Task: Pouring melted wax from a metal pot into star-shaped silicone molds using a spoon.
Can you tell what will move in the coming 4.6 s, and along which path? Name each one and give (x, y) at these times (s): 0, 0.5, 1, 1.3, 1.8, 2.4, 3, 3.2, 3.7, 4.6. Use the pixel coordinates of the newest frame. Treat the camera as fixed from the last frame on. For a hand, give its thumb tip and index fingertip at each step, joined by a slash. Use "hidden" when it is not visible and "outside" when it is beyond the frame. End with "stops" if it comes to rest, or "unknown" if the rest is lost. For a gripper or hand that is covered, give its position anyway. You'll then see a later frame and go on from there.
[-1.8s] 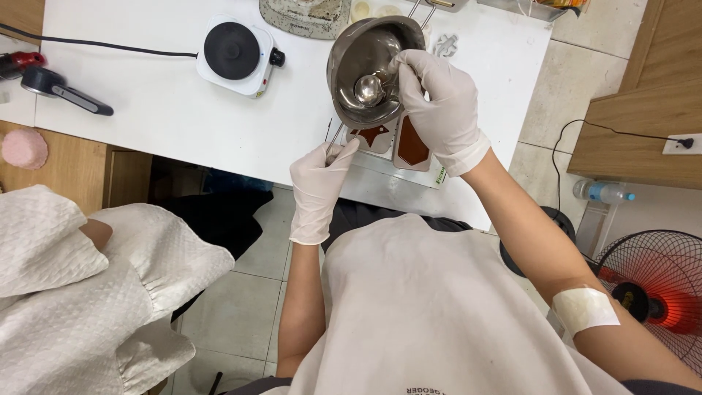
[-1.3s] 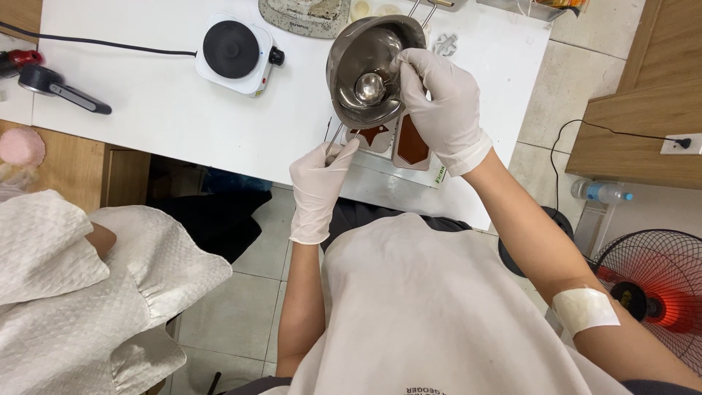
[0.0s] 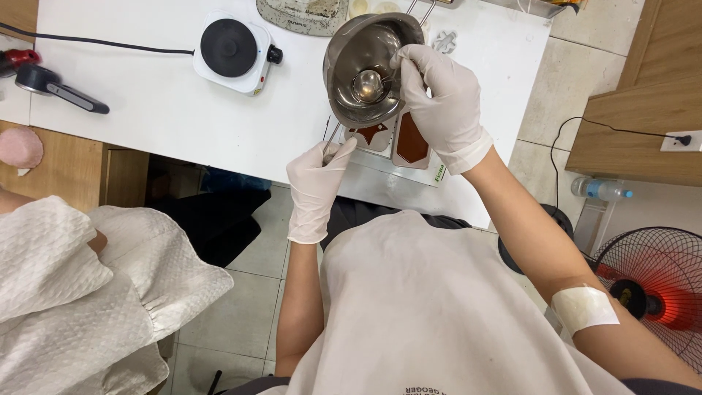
small metal spoon with wire handle: (372, 84) (372, 84) (374, 83) (374, 81) (371, 65) (376, 84) stops
right hand: (405, 62)/(398, 59) (408, 61)/(399, 58) (409, 61)/(401, 57) (408, 62)/(401, 57) (409, 75)/(398, 71) (419, 59)/(411, 58) stops

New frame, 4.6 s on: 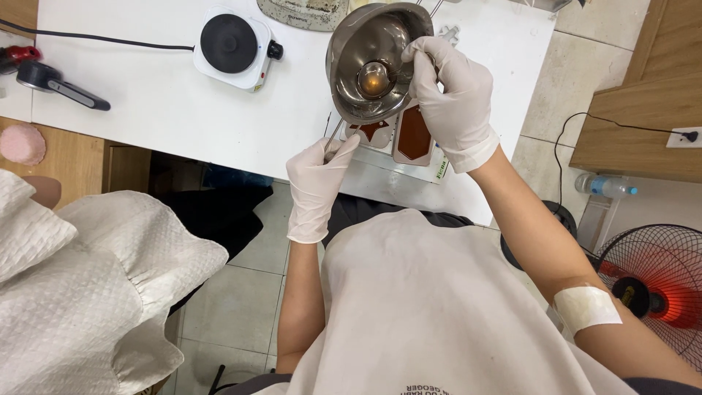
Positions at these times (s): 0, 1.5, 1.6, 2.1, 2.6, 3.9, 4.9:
stainless steel melting pot: (378, 61) (380, 58) (381, 57) (385, 61) (389, 68) (401, 72) (400, 71)
small metal spoon with wire handle: (378, 77) (376, 58) (380, 52) (406, 38) (410, 40) (398, 79) (399, 79)
right hand: (418, 55)/(409, 53) (415, 74)/(402, 71) (422, 72)/(407, 68) (452, 52)/(443, 42) (459, 43)/(455, 37) (433, 66)/(426, 64) (435, 65)/(429, 64)

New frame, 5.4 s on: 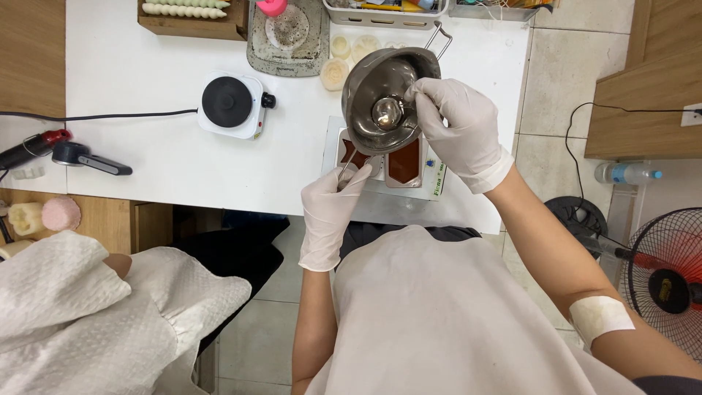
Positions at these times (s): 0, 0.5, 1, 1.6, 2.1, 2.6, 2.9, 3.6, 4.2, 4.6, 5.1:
stainless steel melting pot: (391, 100) (389, 100) (388, 99) (388, 99) (389, 98) (389, 99) (389, 99) (386, 100) (382, 105) (371, 106) (319, 106)
small metal spoon with wire handle: (391, 111) (391, 110) (392, 108) (399, 99) (387, 113) (388, 113) (389, 113) (389, 114) (390, 113) (394, 117) (399, 127)
left hand: (367, 170)/(358, 178) (366, 170)/(356, 179) (366, 170)/(354, 179) (364, 169)/(353, 178) (366, 170)/(355, 177) (366, 171)/(356, 177) (366, 171)/(356, 179) (365, 171)/(354, 181) (363, 171)/(351, 182) (355, 169)/(347, 176) (317, 168)/(312, 181)
right hand: (421, 93)/(414, 94) (423, 91)/(417, 88) (425, 88)/(419, 88) (440, 75)/(432, 77) (424, 84)/(415, 84) (425, 86)/(415, 85) (425, 85)/(415, 85) (425, 86)/(416, 87) (428, 83)/(421, 82) (430, 89)/(423, 90) (432, 105)/(427, 108)

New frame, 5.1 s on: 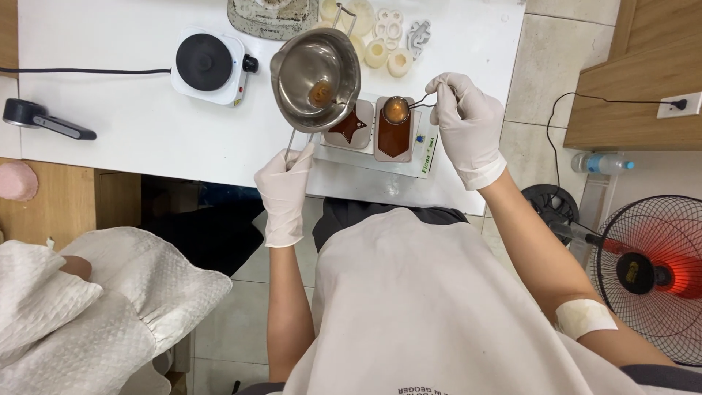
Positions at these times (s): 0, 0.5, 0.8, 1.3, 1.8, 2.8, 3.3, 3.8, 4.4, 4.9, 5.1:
stainless steel melting pot: (316, 80) (300, 74) (302, 70) (319, 68) (355, 70) (381, 74) stops
small metal spoon with wire handle: (403, 109) (400, 115) (399, 112) (411, 114) (408, 79) (380, 87) stops
left hand: (311, 148)/(305, 161) (299, 144)/(297, 160) (301, 142)/(299, 157) (313, 141)/(309, 156) (340, 141)/(331, 156) (357, 146)/(347, 154) (357, 146)/(346, 155) stops
right hand: (440, 86)/(433, 89) (429, 121)/(423, 116) (427, 138)/(417, 132) (451, 119)/(442, 115) (482, 55)/(465, 57) (418, 59)/(409, 61) (418, 60)/(409, 60) (420, 59)/(411, 59) (417, 60)/(409, 59) (413, 63)/(407, 59) (411, 64)/(406, 58)

